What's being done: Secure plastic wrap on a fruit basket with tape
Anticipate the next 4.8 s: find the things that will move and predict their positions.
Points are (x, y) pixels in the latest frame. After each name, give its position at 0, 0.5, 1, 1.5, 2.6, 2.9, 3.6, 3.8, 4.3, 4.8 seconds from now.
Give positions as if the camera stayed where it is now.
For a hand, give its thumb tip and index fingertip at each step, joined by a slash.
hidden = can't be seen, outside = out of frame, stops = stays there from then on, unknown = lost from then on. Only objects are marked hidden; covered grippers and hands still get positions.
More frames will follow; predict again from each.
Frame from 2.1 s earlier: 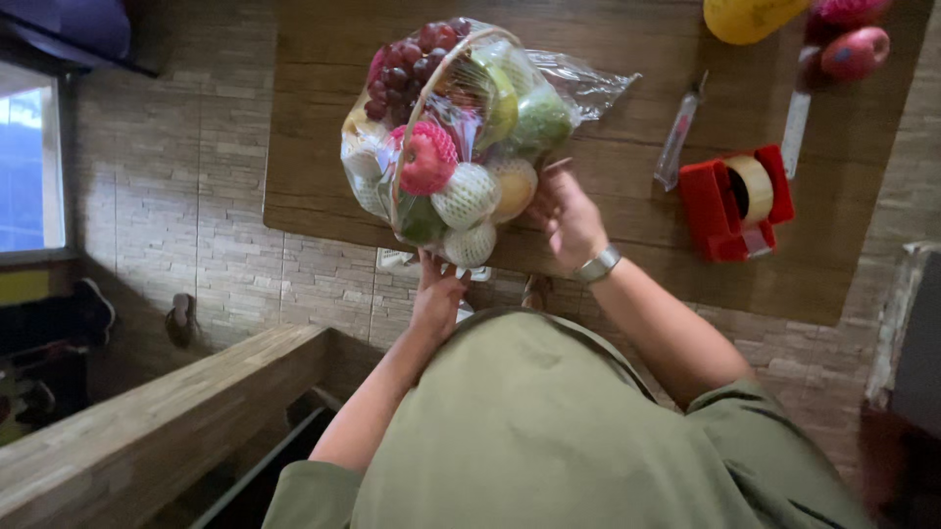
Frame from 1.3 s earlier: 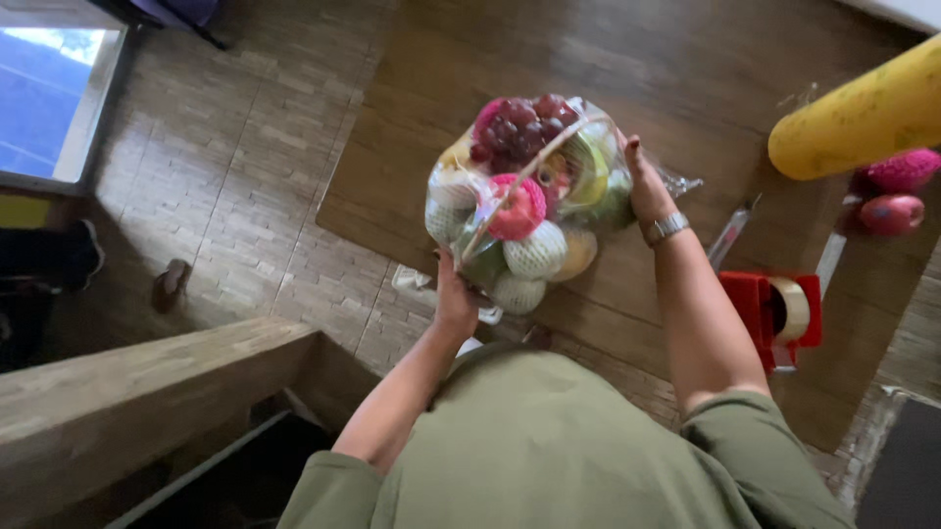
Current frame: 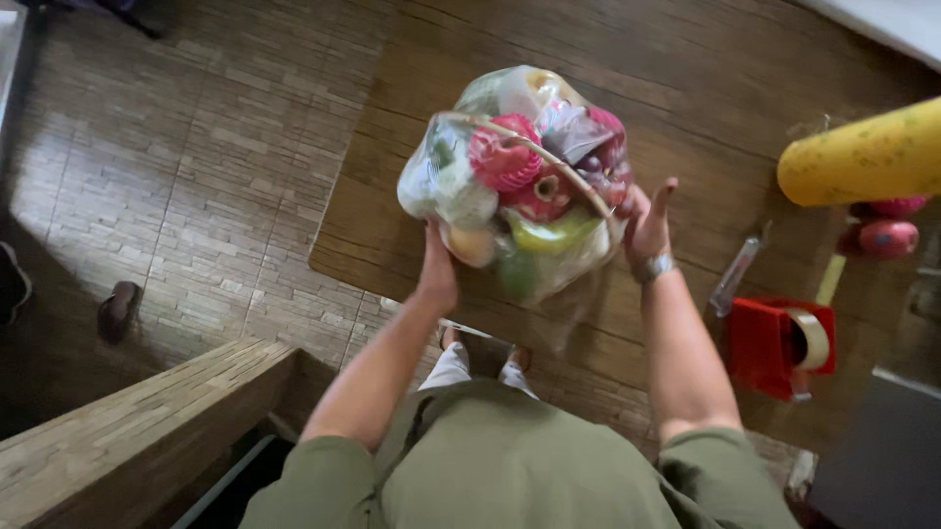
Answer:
fruit basket wrapped in clear plastic: (518, 184) (587, 221) (586, 222) (584, 221) (586, 229) (590, 234) (580, 242) (583, 243) (585, 235) (577, 244)
left hand: (433, 214)/(450, 206) (528, 164)/(539, 170) (480, 334)/(477, 292) (477, 351)/(471, 356) (515, 341)/(505, 337) (501, 348)/(498, 344) (491, 316)/(493, 319) (498, 314)/(500, 308) (499, 305)/(509, 312) (499, 317)/(508, 310)
right hand: (685, 191)/(598, 188) (661, 343)/(622, 326) (584, 341)/(587, 342) (610, 381)/(611, 387) (541, 376)/(538, 368) (526, 385)/(534, 379) (501, 337)/(511, 340) (504, 347)/(512, 343) (550, 383)/(549, 378) (543, 320)/(528, 314)

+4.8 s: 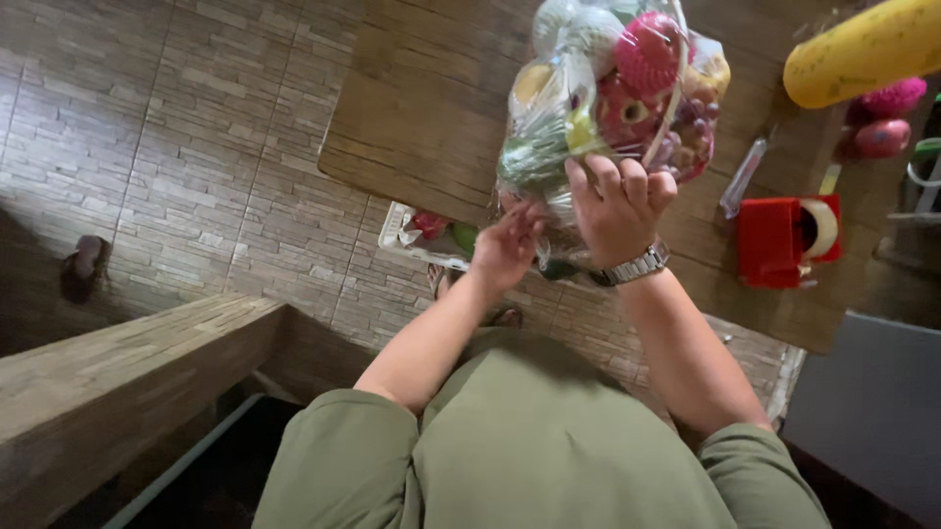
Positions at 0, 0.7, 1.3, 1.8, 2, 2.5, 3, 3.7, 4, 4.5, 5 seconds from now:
left hand: (520, 220)/(528, 213) (537, 204)/(533, 199) (540, 248)/(540, 247) (533, 227)/(533, 224) (538, 232)/(537, 229) (546, 254)/(545, 247) (556, 263)/(555, 256) (541, 242)/(536, 240) (541, 245)/(539, 243) (547, 255)/(545, 250) (549, 250)/(544, 249)
right hand: (587, 180)/(574, 171) (566, 212)/(563, 212) (544, 265)/(548, 257) (538, 247)/(538, 245) (547, 243)/(540, 241) (551, 240)/(552, 247) (547, 237)/(536, 242) (530, 248)/(531, 236) (540, 244)/(540, 244) (549, 235)/(536, 237) (548, 242)/(540, 247)

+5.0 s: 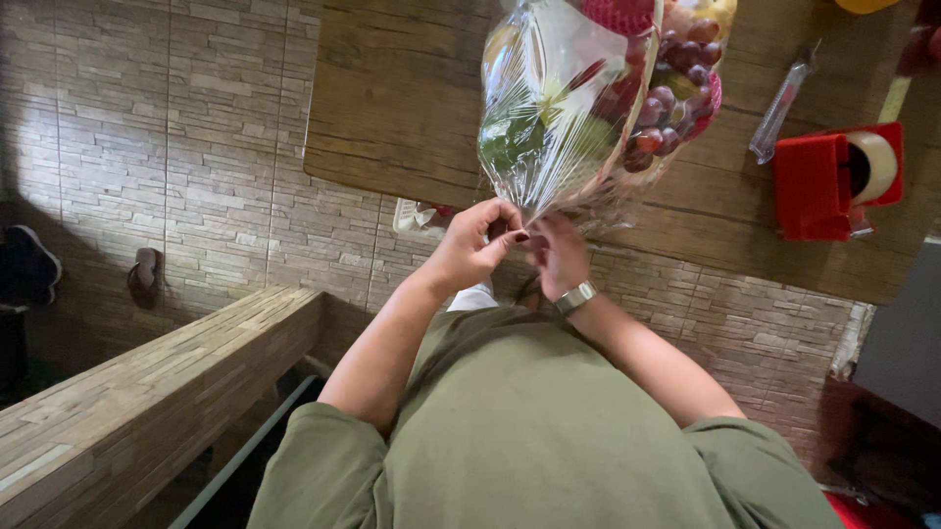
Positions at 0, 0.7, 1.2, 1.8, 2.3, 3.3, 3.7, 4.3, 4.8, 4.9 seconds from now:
left hand: (528, 241)/(522, 240) (523, 232)/(519, 230) (510, 229)/(512, 219) (542, 231)/(541, 229) (543, 231)/(549, 230) (483, 195)/(484, 200) (456, 202)/(462, 206) (493, 229)/(492, 222) (527, 261)/(525, 258) (525, 262)/(520, 259)
right hand: (542, 221)/(534, 227) (579, 232)/(582, 239) (562, 245)/(559, 247) (577, 243)/(558, 247) (557, 245)/(553, 242) (524, 236)/(516, 226) (528, 239)/(521, 234) (541, 242)/(540, 228) (541, 242)/(547, 239) (545, 243)/(551, 236)

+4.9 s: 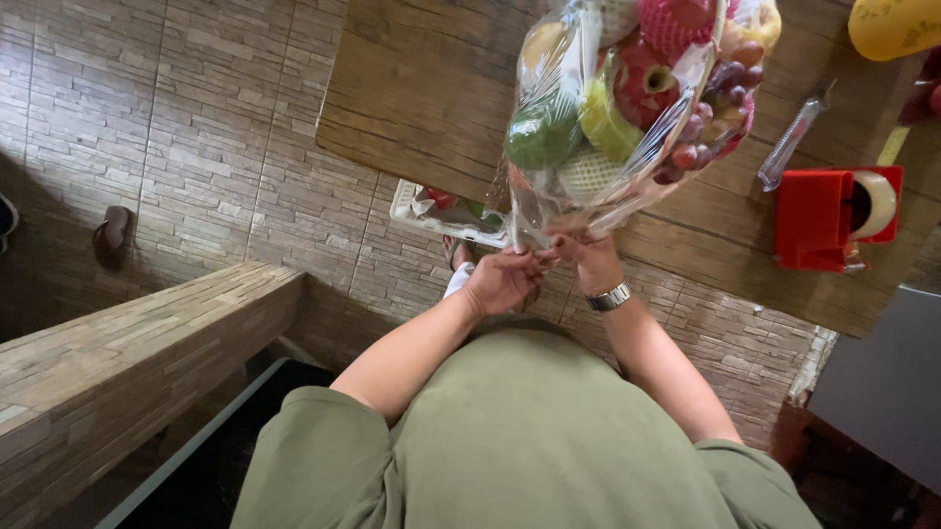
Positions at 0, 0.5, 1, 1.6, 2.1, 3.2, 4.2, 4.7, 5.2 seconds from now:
fruit basket wrapped in clear plastic: (638, 97) (634, 95) (628, 97) (611, 107) (604, 131) (625, 144) (626, 148) stops
left hand: (537, 261)/(533, 257) (540, 240)/(535, 240) (522, 214)/(489, 175) (501, 235)/(492, 238) (491, 278)/(484, 285) (528, 304)/(529, 304) (511, 292)/(511, 290) (524, 273)/(523, 282) (515, 247)/(531, 253)
right hand: (556, 244)/(562, 238) (588, 245)/(587, 238) (599, 236)/(621, 233) (604, 277)/(608, 282) (597, 306)/(596, 314) (576, 277)/(571, 280) (560, 290)/(560, 264) (565, 288)/(560, 285) (559, 285)/(557, 275)

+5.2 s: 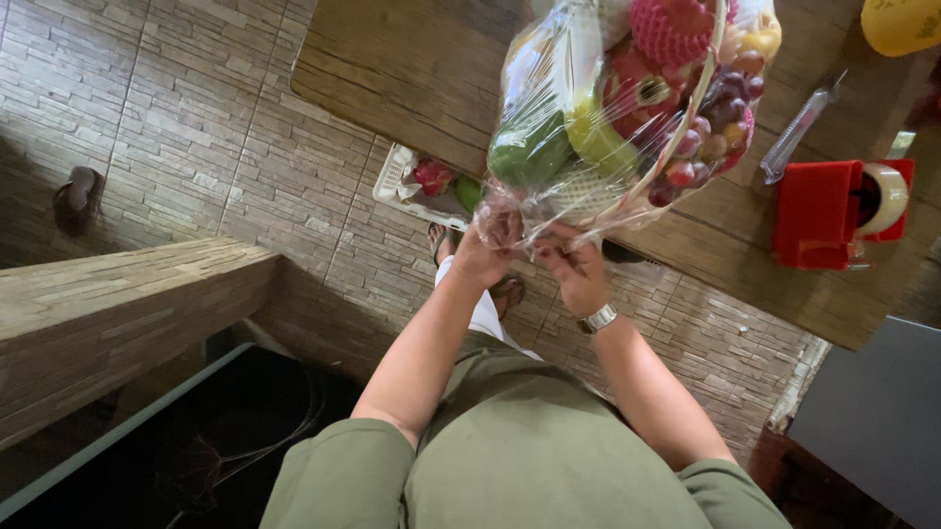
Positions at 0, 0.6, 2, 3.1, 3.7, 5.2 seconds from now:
fruit basket wrapped in clear plastic: (626, 103) (629, 101) (626, 106) (630, 113) (626, 120) (620, 122)
left hand: (499, 204)/(515, 214) (435, 234)/(509, 233) (536, 245)/(539, 239) (496, 226)/(482, 214) (538, 263)/(528, 259) (558, 255)/(561, 251)
right hand: (543, 254)/(542, 242) (533, 254)/(529, 260) (563, 265)/(574, 266) (568, 290)/(575, 293) (530, 266)/(534, 251) (606, 252)/(615, 259)

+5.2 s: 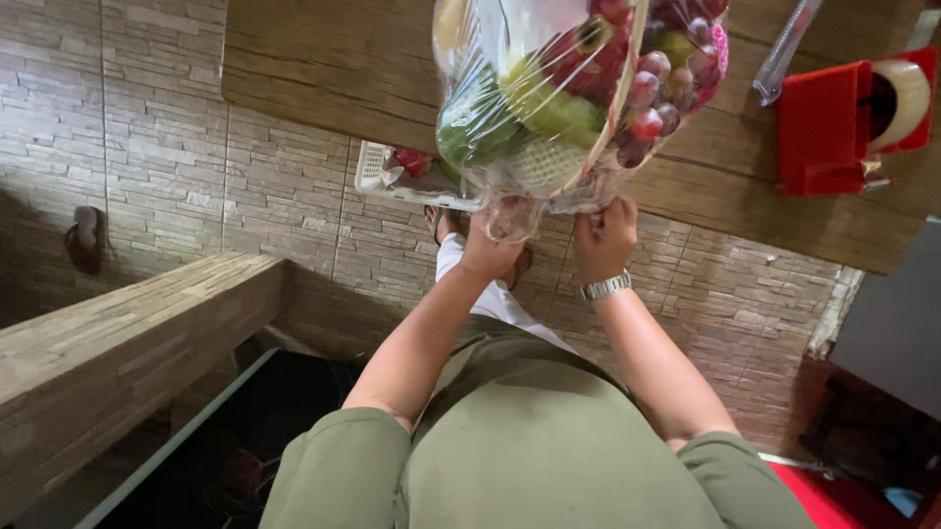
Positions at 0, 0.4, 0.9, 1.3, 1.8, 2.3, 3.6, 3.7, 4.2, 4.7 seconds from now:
left hand: (537, 228)/(539, 223) (524, 227)/(535, 212) (524, 229)/(535, 211) (536, 234)/(535, 211) (534, 223)/(532, 212) (540, 215)/(534, 213) (517, 225)/(525, 216) (518, 219)/(524, 214) (512, 220)/(507, 216) (515, 227)/(519, 224)
right hand: (587, 217)/(597, 223) (494, 280)/(498, 287) (547, 246)/(555, 246) (522, 252)/(524, 243) (522, 239)/(522, 230) (545, 222)/(545, 222) (543, 228)/(531, 222) (544, 228)/(536, 226) (557, 218)/(563, 236) (546, 224)/(573, 227)

